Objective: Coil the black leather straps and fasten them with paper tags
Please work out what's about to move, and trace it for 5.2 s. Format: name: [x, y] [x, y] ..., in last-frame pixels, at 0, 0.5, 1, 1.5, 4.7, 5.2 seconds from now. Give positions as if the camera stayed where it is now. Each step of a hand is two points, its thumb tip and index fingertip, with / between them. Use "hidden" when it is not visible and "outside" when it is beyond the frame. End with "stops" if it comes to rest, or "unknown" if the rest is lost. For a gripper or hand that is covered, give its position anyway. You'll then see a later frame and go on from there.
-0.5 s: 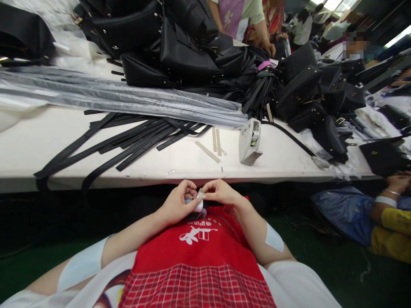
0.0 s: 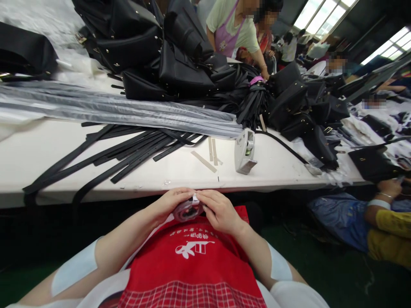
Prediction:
black strap in clear sleeve: [188, 210] [195, 202] [196, 204] [204, 191] hidden hidden
black strap in clear sleeve: hidden hidden hidden hidden [199, 213] [231, 190]
paper tag strip: [195, 198] [199, 191] [201, 195] [207, 190] hidden hidden
piece of clear tape: hidden hidden [252, 163] [216, 190] hidden hidden
left hand: [196, 195]/[198, 196] [201, 190]/[202, 187] [203, 192]/[204, 191] [211, 191]/[208, 185] unknown
right hand: [206, 208]/[195, 197] [227, 185]/[226, 169] [252, 164]/[248, 167] [219, 191]/[215, 198] [251, 174]/[241, 175] [266, 201]/[257, 202]

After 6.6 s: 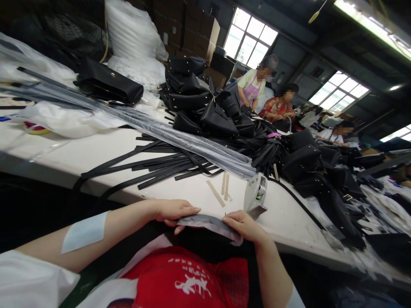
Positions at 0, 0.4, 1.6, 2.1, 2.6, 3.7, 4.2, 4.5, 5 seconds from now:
black strap in clear sleeve: [209, 225] [210, 224] [209, 207] [207, 193] [218, 213] [205, 194] [211, 211] [200, 184] [210, 205]
left hand: [201, 212]/[190, 227] [207, 217]/[198, 231] unknown
right hand: [223, 220]/[230, 232] [219, 218]/[224, 229] [217, 216]/[211, 217] unknown

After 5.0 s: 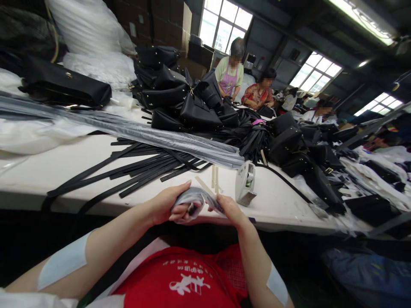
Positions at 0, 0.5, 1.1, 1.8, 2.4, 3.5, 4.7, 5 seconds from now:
black strap in clear sleeve: [196, 201] [194, 189] [192, 213] [186, 252] [181, 249] [189, 254] [192, 256] [188, 250]
paper tag strip: [204, 186] [204, 186] [204, 186] [204, 185] [190, 208] [195, 231] [202, 236] [198, 234]
left hand: [190, 183]/[199, 209] [203, 199]/[200, 198] [193, 193]/[191, 220] [192, 229]/[195, 236] [192, 229]/[189, 232] [201, 234]/[197, 243] [202, 238]/[199, 232] [196, 232]/[198, 231]
right hand: [217, 195]/[210, 205] [208, 203]/[199, 212] [203, 208]/[193, 216] [207, 193]/[209, 190] [204, 214]/[204, 219] [200, 232]/[201, 234] [200, 238]/[200, 239] [203, 251]/[194, 232]

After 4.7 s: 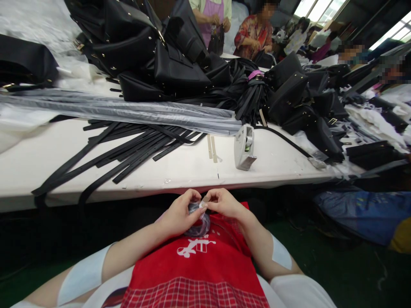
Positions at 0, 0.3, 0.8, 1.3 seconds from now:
black strap in clear sleeve: [197, 222] [192, 219] [200, 202] [200, 195]
paper tag strip: [202, 206] [197, 207] [200, 196] [202, 191]
piece of clear tape: hidden hidden [253, 154] [250, 169]
left hand: [204, 207]/[200, 201] [197, 203]/[200, 201] [200, 193]/[202, 187] [202, 186]/[203, 182]
right hand: [202, 206]/[203, 207] [206, 217]/[194, 203] [256, 152]/[251, 155] [252, 165]/[249, 171]

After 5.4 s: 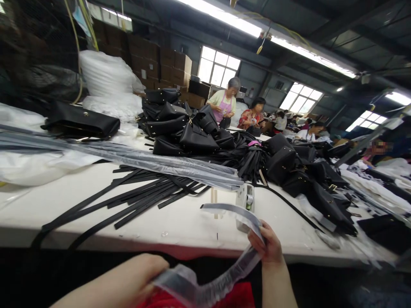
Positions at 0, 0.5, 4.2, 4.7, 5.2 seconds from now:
black strap in clear sleeve: [225, 278] [265, 244] hidden hidden [195, 209]
left hand: [178, 298]/outside [247, 290]/[257, 248] unknown
right hand: [259, 227]/[255, 230] [274, 237]/[266, 234] unknown

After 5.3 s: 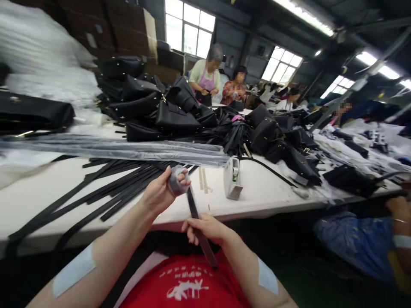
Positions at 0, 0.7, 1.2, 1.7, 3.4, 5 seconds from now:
black strap in clear sleeve: [181, 183] [198, 214] [183, 208] [188, 234] [185, 254] [182, 257]
paper tag strip: [201, 179] [201, 179] [201, 179] [201, 179] [192, 187] hidden
left hand: [175, 168]/[187, 174] [192, 209]/[190, 231] [178, 201]/[187, 209] [196, 235]/[196, 232] [191, 236]/[190, 246] [192, 231]/[187, 245]
right hand: [187, 217]/[183, 230] [200, 212]/[196, 202] unknown

